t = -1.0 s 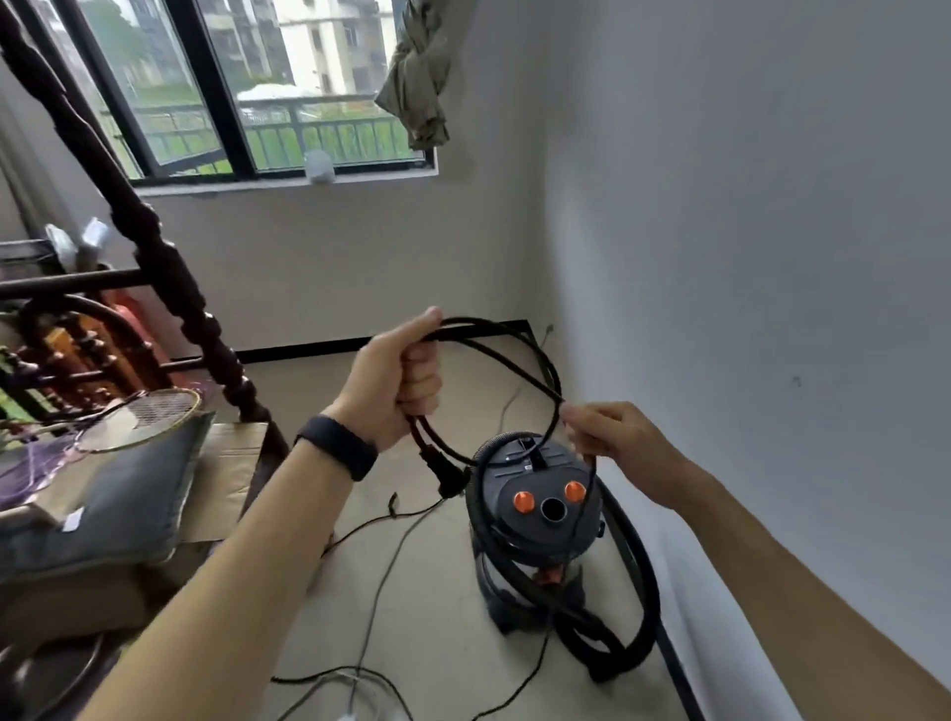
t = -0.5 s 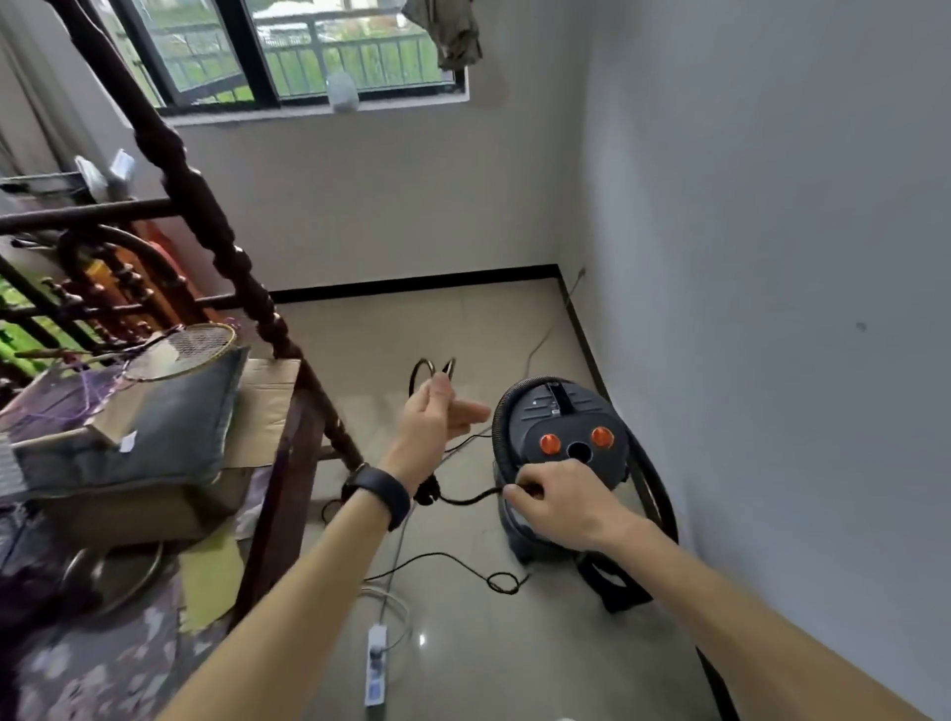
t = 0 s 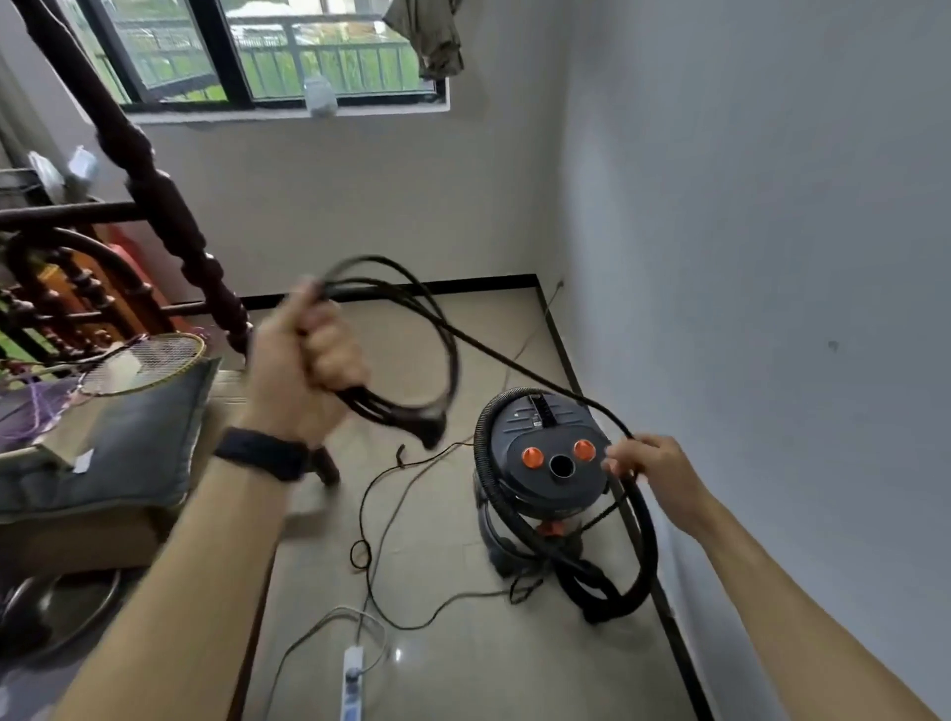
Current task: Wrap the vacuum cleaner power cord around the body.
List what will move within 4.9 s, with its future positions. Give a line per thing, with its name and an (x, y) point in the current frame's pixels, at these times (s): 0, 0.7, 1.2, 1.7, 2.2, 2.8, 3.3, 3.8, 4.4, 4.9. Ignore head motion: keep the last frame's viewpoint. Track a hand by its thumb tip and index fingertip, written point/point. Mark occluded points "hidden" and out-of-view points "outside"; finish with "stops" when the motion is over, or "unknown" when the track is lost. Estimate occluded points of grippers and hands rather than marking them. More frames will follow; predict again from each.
black power cord: (394, 342) (435, 482) (326, 443) (337, 408) (439, 390) (279, 302) (395, 304) (303, 288) (380, 275) (324, 240)
left hand: (320, 280)/(308, 334) (450, 428)/(437, 465) (275, 382)/(264, 412) (301, 350)/(318, 353) (443, 363)/(447, 388) (324, 260)/(331, 284) (412, 274)/(393, 299) (313, 243)/(311, 253) (378, 238)/(357, 252) (354, 204)/(352, 213)
right hand: (599, 451)/(619, 477) (498, 429)/(499, 416) (500, 521)/(512, 529) (508, 468)/(523, 477) (448, 371)/(457, 356) (511, 406)/(505, 421) (419, 283)/(435, 289) (486, 373)/(481, 399) (411, 292)/(427, 303) (487, 386)/(490, 401)

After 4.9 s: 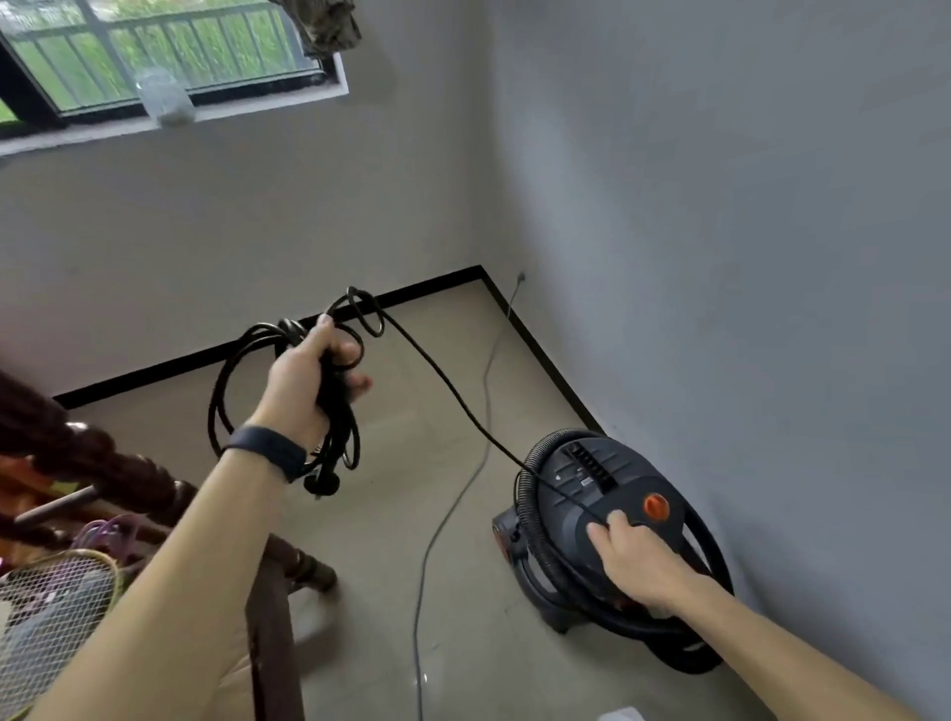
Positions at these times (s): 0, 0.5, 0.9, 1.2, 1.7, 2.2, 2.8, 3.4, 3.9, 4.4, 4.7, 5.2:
black power cord: (297, 389) (461, 470) (591, 442) (678, 461) (617, 479) (596, 493) (573, 485) (444, 419) (354, 398) (309, 389) (258, 397) (147, 392)
grey canister vacuum cleaner with hose: (606, 528) (606, 528) (606, 528) (606, 528) (606, 528) (608, 529) (601, 528) (490, 439) (388, 413) (354, 399) (310, 409) (214, 396)
left hand: (336, 320)/(340, 341) (490, 419)/(463, 454) (581, 385)/(560, 416) (656, 443)/(650, 453) (593, 479)/(562, 461) (575, 486)/(522, 470) (547, 476)/(524, 464) (419, 423)/(402, 427) (327, 403)/(305, 419) (290, 391)/(266, 406) (235, 397)/(206, 409) (129, 399)/(97, 412)
right hand: (595, 529)/(607, 550) (547, 432)/(555, 443) (594, 446)/(587, 447) (690, 464)/(690, 463) (638, 481)/(672, 461) (587, 482)/(596, 462) (577, 465)/(585, 454) (445, 398)/(446, 389) (351, 379)/(350, 372) (305, 377)/(302, 368) (256, 380)/(260, 374) (146, 376)/(147, 368)

